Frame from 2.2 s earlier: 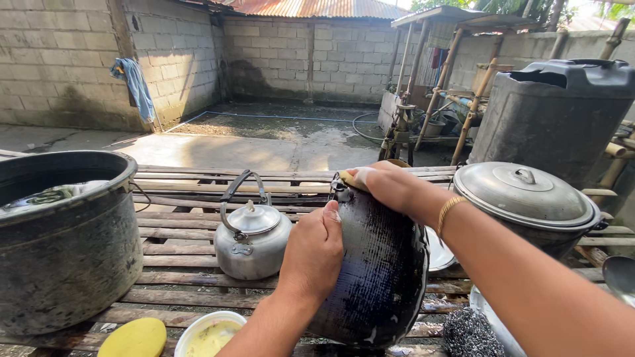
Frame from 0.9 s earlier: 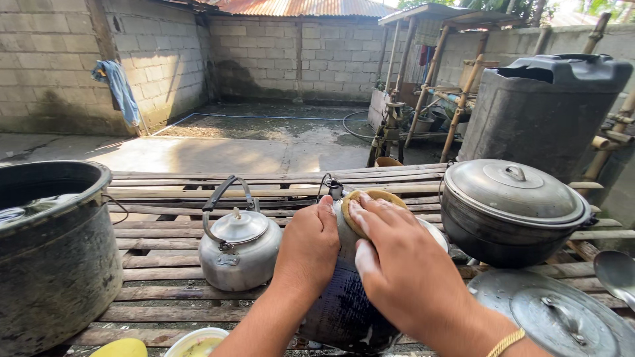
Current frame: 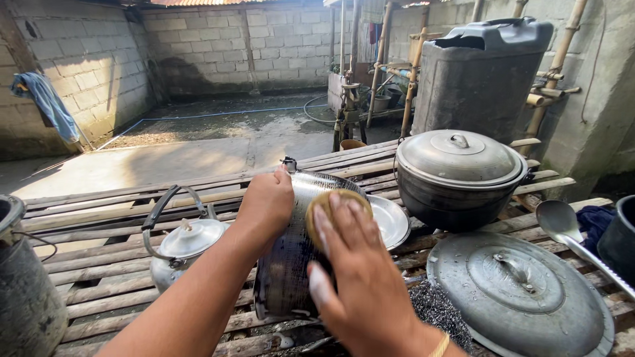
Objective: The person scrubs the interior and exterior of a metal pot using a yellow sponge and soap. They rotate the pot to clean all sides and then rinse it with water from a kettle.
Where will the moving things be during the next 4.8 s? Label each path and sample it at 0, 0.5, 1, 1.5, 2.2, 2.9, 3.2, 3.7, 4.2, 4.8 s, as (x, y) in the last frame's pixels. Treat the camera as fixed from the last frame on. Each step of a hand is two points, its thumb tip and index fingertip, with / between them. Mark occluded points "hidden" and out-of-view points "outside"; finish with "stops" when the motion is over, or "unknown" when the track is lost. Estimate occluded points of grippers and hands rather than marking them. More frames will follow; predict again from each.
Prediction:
soot-blackened metal pot with wire handle: (303, 248) (306, 248) (311, 247) (309, 239) (313, 241) (312, 243) (306, 242) (315, 238) stops
round yellow soapy sponge: (337, 216) (330, 183) (308, 176) (319, 245) (349, 172) (340, 172) (341, 199) (331, 167) (329, 179) (321, 163)
left hand: (283, 168)/(291, 196) (281, 161)/(292, 190) (283, 162)/(294, 186) (283, 160)/(292, 185) (283, 159)/(293, 184) (305, 176)/(302, 172) (303, 172)/(305, 169) (303, 175)/(302, 166) (306, 172)/(303, 167) (303, 169)/(300, 166)
right hand: (317, 268)/(325, 209) (326, 207)/(332, 182) (307, 191)/(310, 170) (278, 315)/(304, 240) (355, 171)/(341, 170) (339, 182)/(335, 168) (339, 223)/(332, 188) (335, 164)/(321, 173) (340, 192)/(331, 176) (326, 167)/(314, 172)

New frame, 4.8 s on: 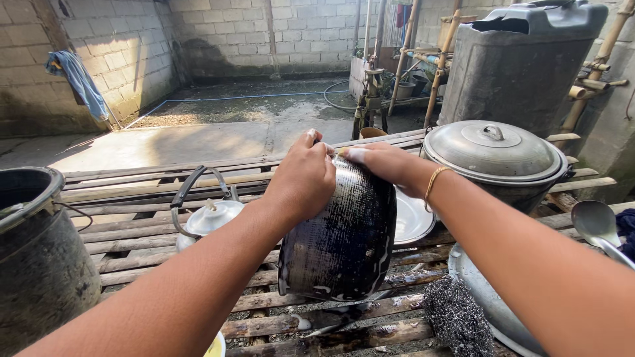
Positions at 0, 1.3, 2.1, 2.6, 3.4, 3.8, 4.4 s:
soot-blackened metal pot with wire handle: (337, 230) (340, 233) (326, 248) (318, 217) (333, 235) (334, 242) (326, 241)
round yellow soapy sponge: (345, 153) hidden (387, 176) (336, 208) (337, 161) (327, 179) (334, 183)
left hand: (328, 158)/(325, 155) (321, 167)/(323, 153) (303, 158)/(301, 171) (303, 141)/(308, 165) (305, 163)/(307, 186) (306, 166)/(307, 190) (306, 165)/(307, 192)
right hand: (350, 156)/(337, 161) (376, 175)/(363, 185) (397, 179)/(371, 169) (337, 234)/(331, 191) (344, 167)/(340, 153) (335, 195)/(329, 166) (339, 196)/(338, 168)

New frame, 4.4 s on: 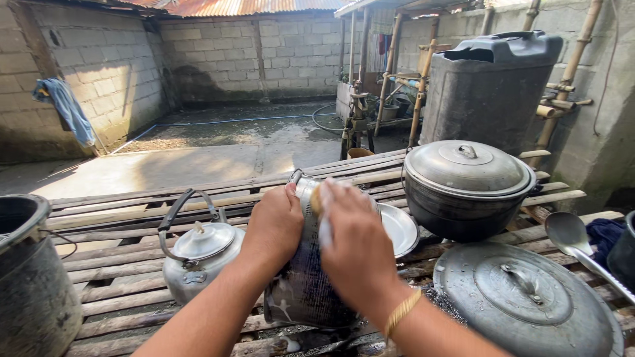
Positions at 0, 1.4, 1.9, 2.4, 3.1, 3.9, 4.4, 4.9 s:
soot-blackened metal pot with wire handle: (316, 256) (329, 251) (319, 256) (329, 257) (339, 260) (323, 268) (307, 251) (296, 248)
round yellow soapy sponge: (321, 200) (331, 176) (323, 206) (330, 191) (336, 178) (363, 189) (324, 207) (319, 189)
left hand: (295, 183)/(296, 209) (294, 189)/(295, 214) (296, 186)/(296, 213) (294, 189)/(296, 214) (295, 209)/(298, 230) (314, 179)/(308, 192) (290, 180)/(292, 204) (256, 188)/(263, 207)
right hand: (326, 213)/(325, 185) (335, 177)/(327, 179) (329, 223)/(328, 191) (304, 171)/(307, 179) (339, 178)/(340, 193) (368, 191)/(356, 188) (322, 253)/(308, 206) (280, 168)/(285, 174)

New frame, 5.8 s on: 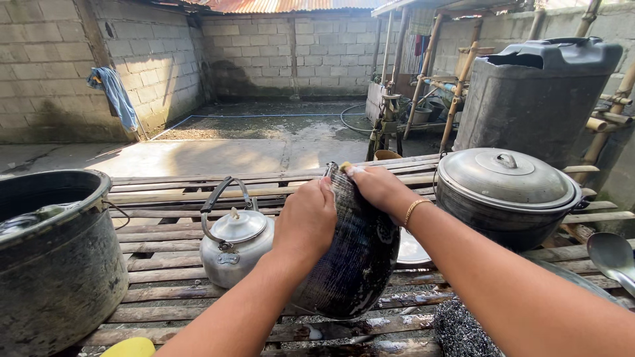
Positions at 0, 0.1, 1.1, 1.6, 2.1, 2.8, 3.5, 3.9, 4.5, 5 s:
soot-blackened metal pot with wire handle: (345, 246) (348, 248) (334, 252) (347, 250) (343, 262) (333, 257) (345, 244) (344, 257) (329, 248) (340, 252)
round yellow soapy sponge: (346, 169) (351, 170) (347, 190) (345, 188) (343, 186) (363, 196) (390, 209) (351, 185) (342, 236) (340, 210)
left hand: (327, 179)/(325, 202) (330, 179)/(327, 202) (334, 175)/(330, 199) (337, 180)/(335, 199) (332, 191)/(333, 211) (340, 162)/(337, 187) (335, 162)/(328, 186) (320, 186)/(320, 208) (325, 171)/(321, 194) (323, 178)/(320, 204)
right hand: (347, 165)/(344, 176) (354, 171)/(350, 180) (349, 206)/(353, 175) (363, 165)/(358, 181) (348, 193)/(347, 180) (366, 184)/(364, 195) (366, 244)/(354, 199) (346, 189)/(343, 180) (338, 256)/(337, 210) (362, 180)/(352, 185)

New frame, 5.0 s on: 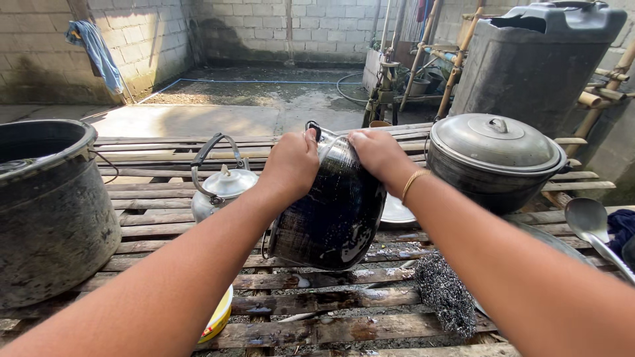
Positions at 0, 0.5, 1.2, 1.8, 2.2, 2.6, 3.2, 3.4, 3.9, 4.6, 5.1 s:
soot-blackened metal pot with wire handle: (327, 202) (323, 204) (315, 204) (325, 202) (321, 202) (329, 197) (321, 203) (324, 200) (318, 204) (336, 189) (340, 195)
round yellow soapy sponge: (328, 159) (328, 141) (337, 151) (350, 134) (334, 151) (365, 132) (333, 138) (346, 125) (341, 146) (364, 129) (313, 121)
right hand: (352, 134)/(342, 140) (332, 149)/(329, 131) (337, 169)/(340, 140) (352, 133)/(348, 143) (330, 166)/(331, 126) (362, 132)/(358, 149) (333, 147)/(341, 128) (344, 131)/(351, 146) (345, 165)/(345, 146) (372, 131)/(366, 147) (323, 125)/(322, 137)

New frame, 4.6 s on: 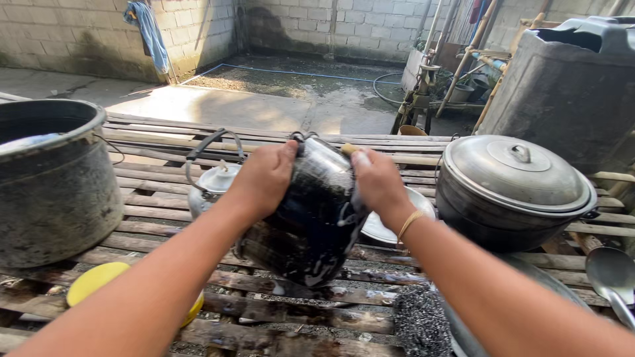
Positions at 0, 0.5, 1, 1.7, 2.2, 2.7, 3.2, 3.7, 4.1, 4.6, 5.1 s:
soot-blackened metal pot with wire handle: (306, 213) (306, 221) (294, 227) (294, 228) (287, 218) (290, 209) (292, 218) (296, 225) (298, 220) (300, 225) (311, 228)
round yellow soapy sponge: (349, 151) (301, 136) (300, 150) (304, 146) (299, 175) (333, 154) (315, 128) (303, 143) (314, 149) (348, 146) (374, 149)
left hand: (296, 141)/(290, 165) (285, 157)/(282, 183) (286, 154)/(289, 178) (279, 156)/(281, 180) (267, 173)/(267, 193) (260, 164)/(269, 168) (281, 159)/(284, 173) (292, 151)/(300, 163) (305, 156)/(308, 171) (286, 154)/(286, 176) (303, 163)/(305, 181)
right hand: (356, 155)/(350, 169) (309, 141)/(310, 152) (304, 161)/(303, 150) (311, 147)/(308, 148) (307, 193)/(309, 170) (339, 164)/(340, 150) (327, 141)/(325, 128) (312, 144)/(306, 130) (314, 154)/(305, 144) (365, 135)/(358, 137) (377, 157)/(369, 141)

